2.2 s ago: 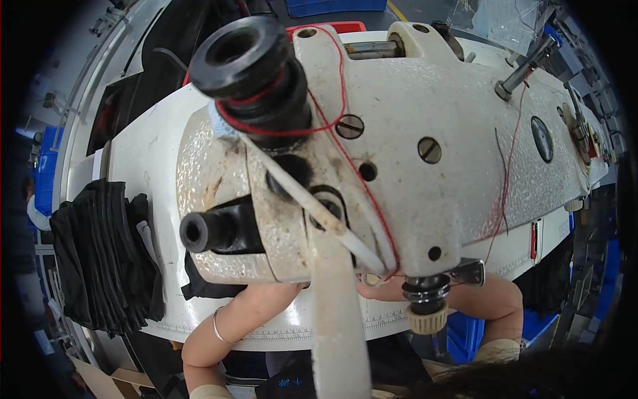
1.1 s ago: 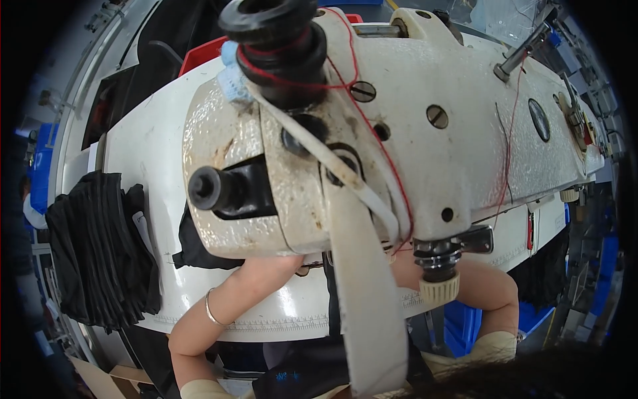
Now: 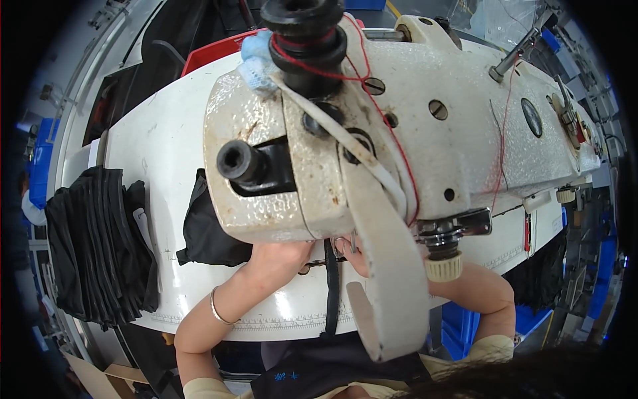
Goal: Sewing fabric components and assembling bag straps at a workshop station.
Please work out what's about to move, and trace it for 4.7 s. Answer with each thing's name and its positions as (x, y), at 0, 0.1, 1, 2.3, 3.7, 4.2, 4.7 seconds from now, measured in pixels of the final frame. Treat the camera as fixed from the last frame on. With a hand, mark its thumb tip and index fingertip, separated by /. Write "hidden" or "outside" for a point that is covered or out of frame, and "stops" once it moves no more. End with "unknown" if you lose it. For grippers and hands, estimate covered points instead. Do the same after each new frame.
black pouch with gray stripe: (217, 234) (218, 233) (228, 236) (275, 257) (286, 278) (258, 270) hidden
left hand: (306, 239)/(318, 224) (307, 236)/(317, 224) (291, 249)/(312, 228) (309, 302)/(312, 296) (332, 329)/(339, 314) (324, 328)/(337, 308) (313, 265)/(324, 249)
right hand: (348, 254)/(336, 244) (350, 256)/(340, 244) (353, 264)/(340, 251) (361, 298)/(350, 287) (366, 326)/(360, 316) (369, 326)/(360, 313) (359, 273)/(347, 262)

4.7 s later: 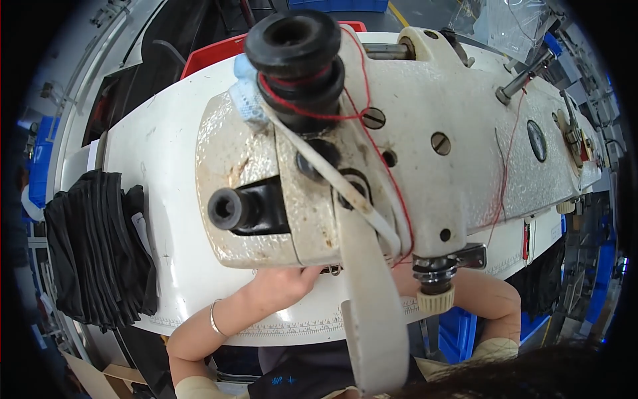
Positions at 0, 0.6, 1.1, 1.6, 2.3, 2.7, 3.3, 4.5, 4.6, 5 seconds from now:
black pouch with gray stripe: hidden hidden hidden hidden hidden hidden (300, 263) (264, 294) (260, 315) (519, 338)
left hand: (310, 272)/(321, 256) (308, 279)/(312, 261) (307, 286)/(313, 259) (306, 279)/(313, 263) (312, 284)/(320, 269) (307, 281)/(316, 265) (306, 267)/(319, 254) (335, 355)/(348, 347) (362, 374)/(375, 367) (334, 362)/(346, 343)
right hand: (356, 281)/(344, 269) (360, 271)/(362, 266) (363, 270)/(362, 262) (362, 273)/(364, 267) (364, 272)/(367, 265) (364, 264)/(367, 258) (357, 268)/(362, 264) (318, 281)/(304, 275) (280, 320)/(265, 280) (514, 349)/(533, 319)

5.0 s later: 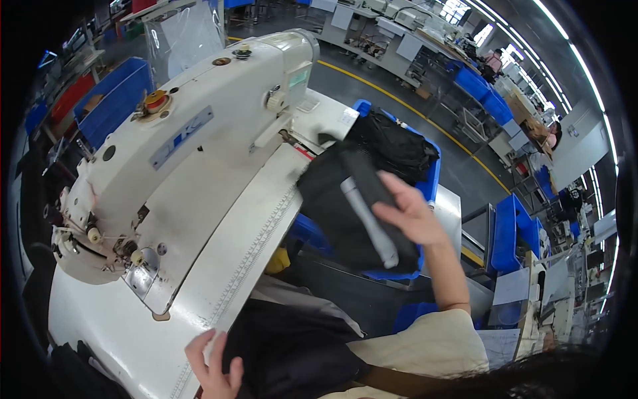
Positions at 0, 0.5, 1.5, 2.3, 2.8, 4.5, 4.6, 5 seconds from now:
black pouch with gray stripe: (354, 207) (349, 220) (341, 224) hidden hidden hidden hidden hidden
stack of black pouches: (344, 222) (344, 222) (348, 221) (371, 208) (436, 110) (388, 137) (391, 137) (403, 126)
left hand: (236, 359)/(220, 337) (225, 331)/(218, 310) (339, 257)/(342, 239) (338, 261)/(339, 243) (349, 260)/(350, 231) (364, 230)/(360, 214) (364, 229)/(359, 213) (367, 240)/(363, 225)
right hand: (367, 217)/(352, 184) (345, 249)/(337, 233) (340, 236)/(358, 193) (368, 221)/(362, 211) (454, 122)/(444, 120) (408, 147)/(397, 155) (406, 148)/(395, 157) (387, 134)/(388, 117)

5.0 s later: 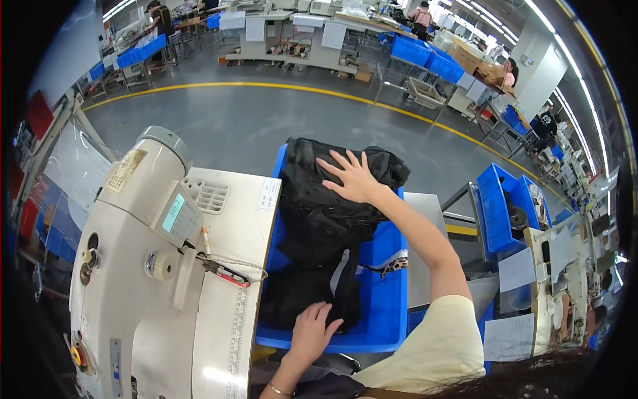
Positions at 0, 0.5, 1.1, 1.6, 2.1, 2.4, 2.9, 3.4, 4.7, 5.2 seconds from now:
black pouch with gray stripe: (319, 284) (319, 284) (292, 270) (269, 346) outside outside (228, 395) (319, 296) (313, 301) (321, 302)
black pouch with gray stripe: (317, 237) (317, 237) (317, 237) (328, 252) (349, 275) (310, 301) (311, 302) hidden hidden hidden
stack of black pouches: (294, 304) (294, 304) (294, 304) (294, 304) (294, 304) (294, 304) (294, 304) hidden (309, 311) (316, 310)
left hand: (339, 322)/(331, 306) (340, 332)/(328, 328) (313, 298)/(284, 281) (230, 374)/(225, 357) outside outside outside (288, 352)/(281, 330) (317, 352)/(313, 339) (322, 352)/(315, 339)
right hand: (326, 183)/(321, 159) (336, 190)/(339, 180) (303, 299)/(297, 280) (334, 268)/(334, 253) (355, 266)/(344, 252) (333, 317)/(307, 314) (321, 330)/(308, 322) (342, 284)/(330, 265) (307, 303)/(304, 277) (315, 306)/(311, 294)

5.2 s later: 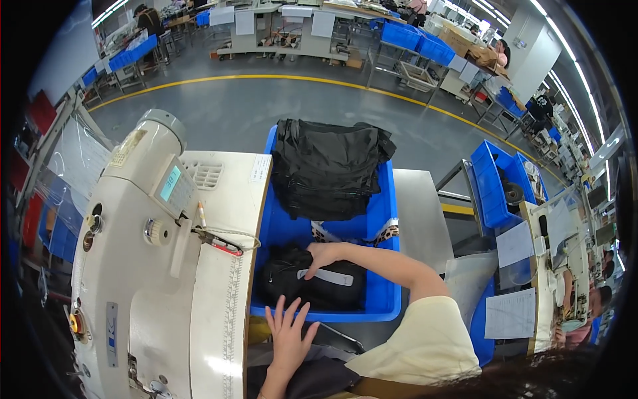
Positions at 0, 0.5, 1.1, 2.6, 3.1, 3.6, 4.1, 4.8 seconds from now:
black pouch with gray stripe: (317, 277) (372, 229) (359, 102) (326, 145) stops
stack of black pouches: (311, 284) (342, 230) (345, 123) (323, 164) stops
left hand: (317, 324)/(309, 310) (353, 270)/(334, 242) (347, 134)/(326, 129) (310, 157)/(307, 138) (287, 277)/(289, 253) (262, 356)/(260, 337) (243, 378)/(235, 360) outside
right hand: (310, 280)/(306, 269) (364, 214)/(347, 200) (345, 107)/(351, 92) (333, 161)/(329, 137) (331, 145)/(330, 128) (320, 182)/(321, 137) (318, 179)/(317, 137) (292, 168)/(287, 140)

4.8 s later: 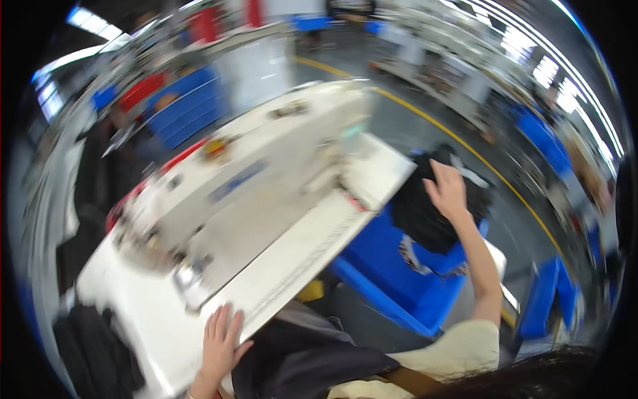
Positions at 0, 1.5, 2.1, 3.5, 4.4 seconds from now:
left hand: (249, 342)/(238, 314) (237, 372)/(208, 368) outside outside outside
right hand: (427, 183)/(435, 162) (257, 324)/(215, 333) outside outside outside

